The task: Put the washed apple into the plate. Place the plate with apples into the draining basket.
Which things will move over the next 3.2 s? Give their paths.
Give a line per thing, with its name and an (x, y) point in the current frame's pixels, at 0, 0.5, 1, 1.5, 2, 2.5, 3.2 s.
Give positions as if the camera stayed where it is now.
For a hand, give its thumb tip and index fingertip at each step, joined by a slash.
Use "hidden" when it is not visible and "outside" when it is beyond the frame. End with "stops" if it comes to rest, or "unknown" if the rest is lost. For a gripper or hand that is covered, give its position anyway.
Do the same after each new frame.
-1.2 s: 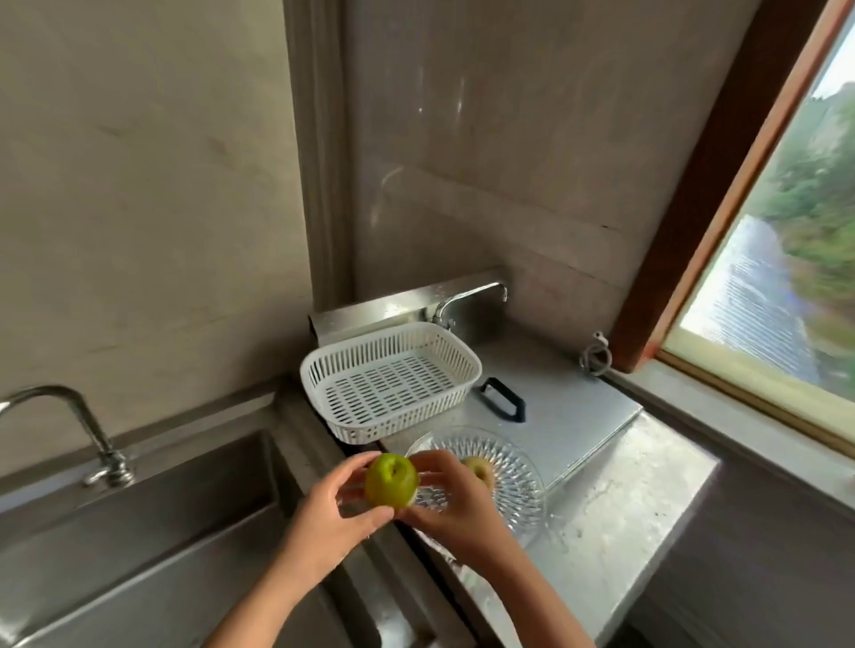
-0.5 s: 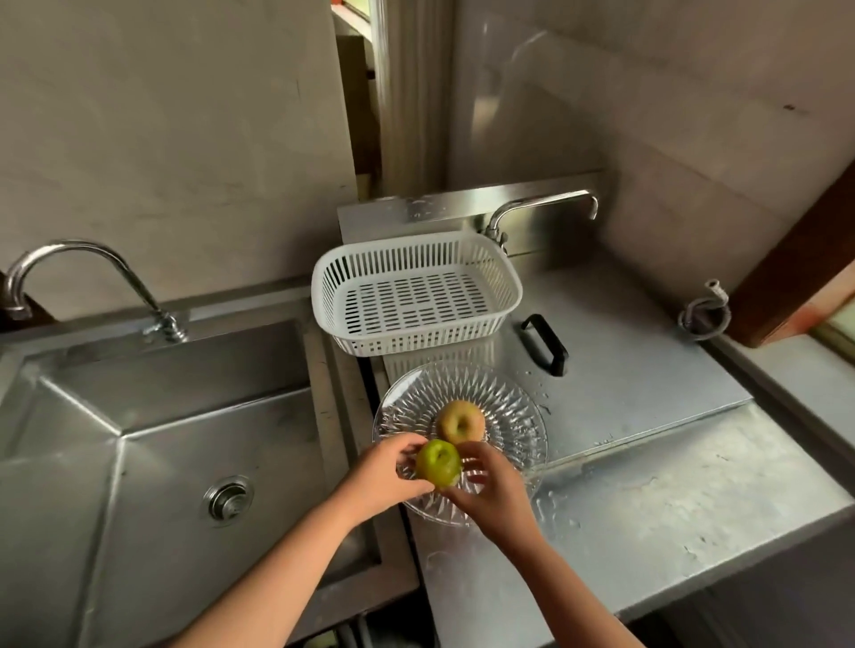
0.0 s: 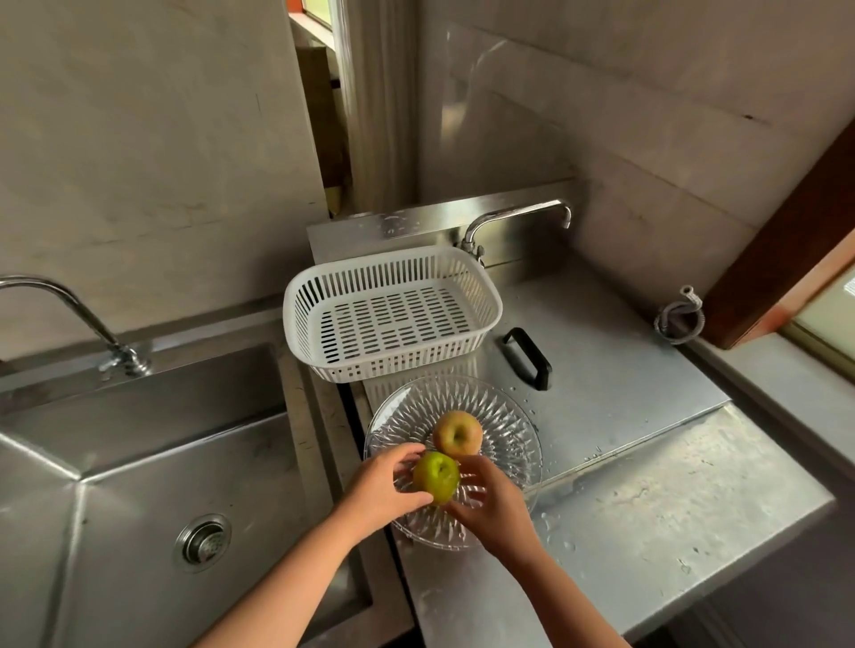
green apple: (436, 477) (434, 484) (427, 484) (395, 410) (370, 320) stops
red-yellow apple: (458, 436) (458, 436) (450, 432) (419, 355) (389, 278) (388, 285) (389, 287)
clear patterned glass plate: (454, 458) (454, 458) (448, 462) (423, 391) (393, 305) stops
left hand: (431, 499)/(427, 445) (370, 481)/(367, 472) (371, 497)/(376, 477) (337, 426)/(338, 400) (326, 334)/(319, 314) (333, 334)/(327, 319) (336, 334)/(328, 321)
right hand: (440, 502)/(451, 461) (541, 470)/(550, 447) (539, 476)/(532, 454) (511, 386)/(506, 362) (467, 311)/(464, 294) (457, 309)/(456, 296) (453, 311)/(452, 297)

